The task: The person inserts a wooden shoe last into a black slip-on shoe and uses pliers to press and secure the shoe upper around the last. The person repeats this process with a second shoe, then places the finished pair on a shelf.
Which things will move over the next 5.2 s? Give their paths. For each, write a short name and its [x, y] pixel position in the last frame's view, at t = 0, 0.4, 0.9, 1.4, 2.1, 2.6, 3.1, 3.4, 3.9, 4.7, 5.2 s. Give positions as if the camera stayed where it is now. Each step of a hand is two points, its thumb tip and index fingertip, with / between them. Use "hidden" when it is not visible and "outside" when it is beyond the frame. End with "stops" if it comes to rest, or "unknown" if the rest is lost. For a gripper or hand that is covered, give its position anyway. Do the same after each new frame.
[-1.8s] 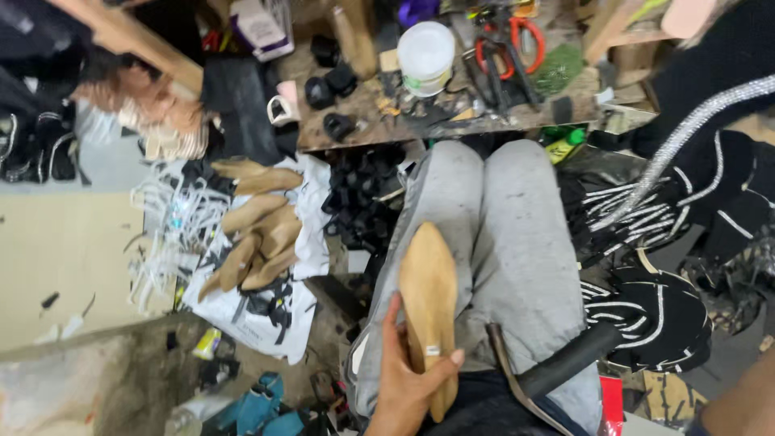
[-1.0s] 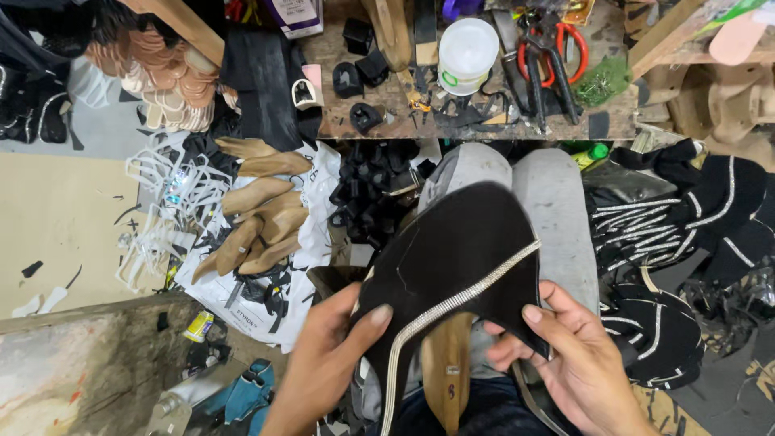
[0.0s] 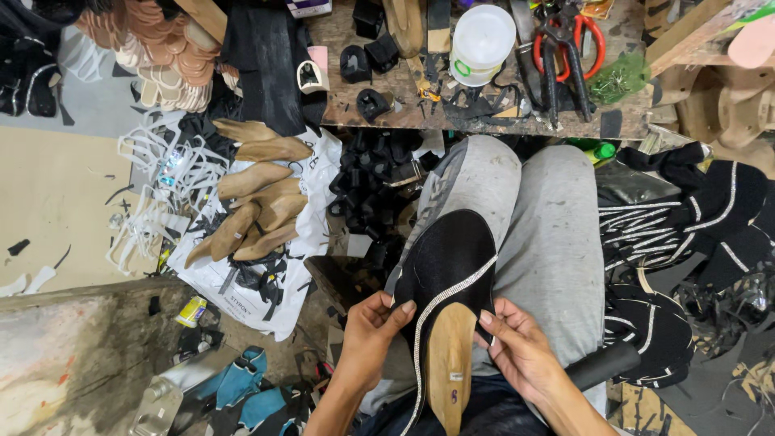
wooden shoe last: [451, 345] [479, 384] [481, 408] [486, 399] [480, 383] [479, 384] [469, 406] [477, 414] [506, 425] [579, 180] [516, 179]
black shoe upper with rhinestone strip: [451, 263] [479, 281] [483, 319] [484, 311] [485, 282] [485, 285] [441, 304] [454, 306] [479, 322] [577, 170] [555, 157]
left hand: [411, 305]/[405, 312] [426, 322]/[422, 324] [429, 354]/[412, 356] [425, 348]/[416, 351] [423, 323]/[421, 333] [426, 329]/[427, 330] [425, 338]/[442, 329] [438, 341]/[457, 342] [466, 346]/[520, 359] [535, 192]/[534, 169] [492, 207]/[512, 151]
right hand: [486, 314]/[485, 315] [516, 342]/[515, 336] [527, 383]/[512, 349] [537, 362]/[517, 327] [534, 341]/[512, 323] [528, 345]/[507, 331] [505, 355]/[511, 363] [507, 353]/[498, 345] [475, 331]/[459, 291] [524, 209]/[561, 145] [525, 202]/[529, 188]

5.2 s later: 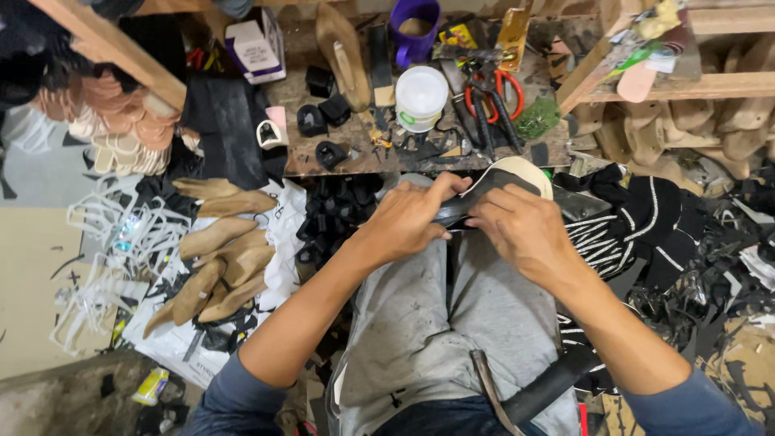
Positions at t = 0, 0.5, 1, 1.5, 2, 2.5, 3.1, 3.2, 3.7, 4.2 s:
wooden shoe last: [458, 208] [457, 212] [453, 198] [472, 363] [477, 370] [473, 405] [471, 406] [469, 404] [477, 427] [471, 407]
black shoe upper with rhinestone strip: [494, 188] [497, 192] [483, 174] [472, 275] [471, 282] [468, 311] [470, 314] [468, 310] [469, 377] [465, 314]
left hand: [448, 236]/[458, 185] [452, 237]/[464, 187] [447, 219]/[445, 176] [428, 354]/[454, 325] [428, 340]/[442, 306] [423, 356]/[424, 355] [413, 352]/[412, 359] [411, 352]/[414, 359] [417, 408]/[398, 404] [411, 361]/[404, 371]
right hand: [476, 229]/[477, 216] [472, 234]/[474, 225] [564, 204]/[573, 189] [515, 324]/[480, 296] [514, 328]/[502, 318] [503, 353]/[485, 338] [513, 359]/[487, 337] [512, 355]/[485, 337] [535, 414]/[509, 376] [513, 362]/[491, 342]

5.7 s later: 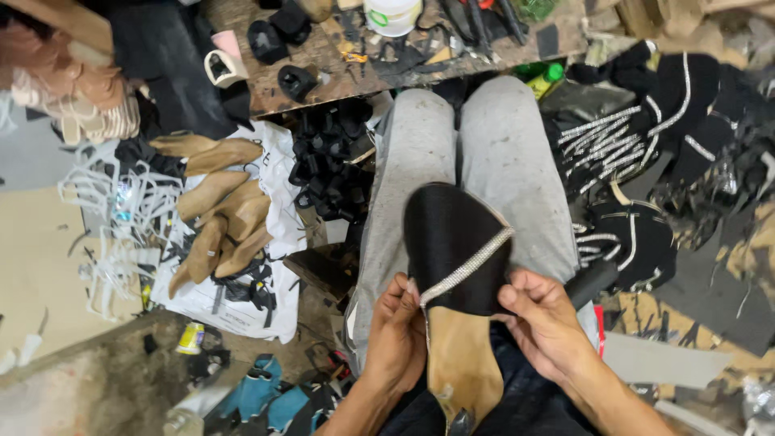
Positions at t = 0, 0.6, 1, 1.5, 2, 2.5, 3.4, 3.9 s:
wooden shoe last: [461, 339] [427, 364] [428, 365] [427, 370] [424, 376] [433, 378] [546, 365] [569, 361]
black shoe upper with rhinestone strip: [457, 248] [410, 282] [414, 283] [411, 287] [406, 293] [412, 306] [537, 275] [564, 286]
left hand: [414, 283]/[417, 291] [402, 310]/[420, 304] [403, 311]/[428, 309] [440, 330]/[446, 326] [439, 322]/[445, 322] [451, 311]/[464, 306] [490, 321]/[482, 290] [506, 322]/[505, 327]
right hand: [505, 289]/[508, 295] [479, 311]/[477, 308] [480, 315]/[479, 310] [483, 323]/[478, 320] [475, 334]/[481, 331] [481, 356]/[430, 260] [607, 197]/[571, 205] [642, 197]/[597, 242]

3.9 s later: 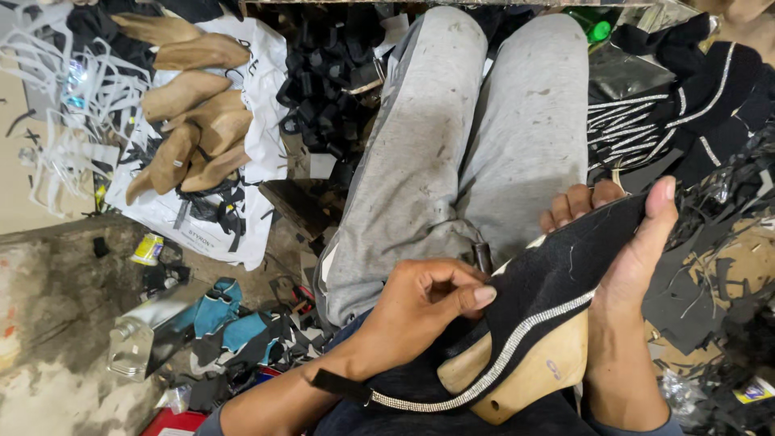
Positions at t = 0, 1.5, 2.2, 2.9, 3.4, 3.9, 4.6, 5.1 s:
wooden shoe last: [545, 345] [526, 309] [476, 262] [451, 146] [471, 146] [491, 166] [476, 125] outside
black shoe upper with rhinestone strip: [559, 269] [563, 274] [472, 169] [419, 18] [440, 16] [412, 100] [459, 74] outside
left hand: [489, 295]/[486, 298] [501, 327]/[493, 271] [405, 187]/[498, 195] [335, 76]/[473, 45] outside outside [418, 24]/outside outside
right hand: [676, 188]/[607, 229] [664, 174]/[583, 215] [615, 112]/[561, 91] [467, 268]/[519, 185] [460, 250]/[507, 173] [535, 226]/[502, 171] [502, 159]/[458, 163] [503, 81]/[492, 66]

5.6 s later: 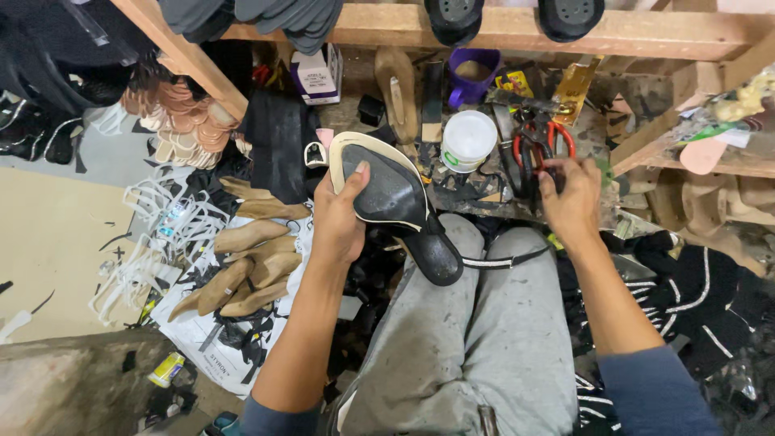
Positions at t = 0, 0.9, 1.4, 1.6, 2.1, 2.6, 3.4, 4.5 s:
wooden shoe last: [402, 212] [436, 244] [439, 241] [419, 230] [461, 293] [472, 292] [438, 283] [484, 340]
black shoe upper with rhinestone strip: [380, 182] [438, 231] [439, 220] [413, 207] [460, 287] [470, 286] [443, 278] [489, 314]
black-handled pliers: [535, 155] [629, 254] outside outside outside outside [444, 392] [546, 346]
left hand: [362, 169]/[368, 157] [438, 234]/[430, 187] [436, 218]/[427, 178] [410, 201]/[400, 161] [478, 296]/[481, 255] [484, 296]/[498, 253] [428, 262]/[463, 230] [491, 309]/[495, 276]
right hand: [536, 170]/[544, 157] [617, 187]/[615, 174] [508, 314]/[519, 307] [494, 309]/[491, 297] [516, 361]/[513, 335] [513, 348]/[531, 318] [450, 318]/[472, 304] [528, 317]/[530, 319]

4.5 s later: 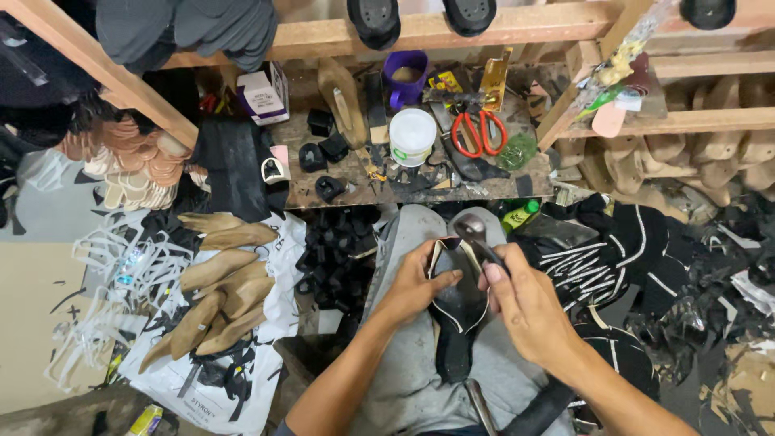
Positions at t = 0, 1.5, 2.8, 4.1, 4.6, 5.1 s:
wooden shoe last: [458, 309] [475, 267] [427, 235] [457, 209] [424, 233] [440, 247]
black shoe upper with rhinestone strip: [458, 285] [454, 187] [484, 235] [460, 202] [406, 260] [433, 270]
black-handled pliers: [484, 252] hidden [510, 255] [548, 282] [435, 325] [438, 330]
left hand: [458, 280]/[457, 249] [397, 244]/[496, 254] [481, 244]/[486, 216] [464, 218]/[446, 182] [393, 289]/[379, 255] [401, 309]/[410, 275]
right hand: [487, 271]/[490, 274] [461, 343]/[509, 297] [512, 280]/[511, 269] [539, 279]/[530, 279] [431, 347]/[427, 328] [434, 347]/[446, 334]

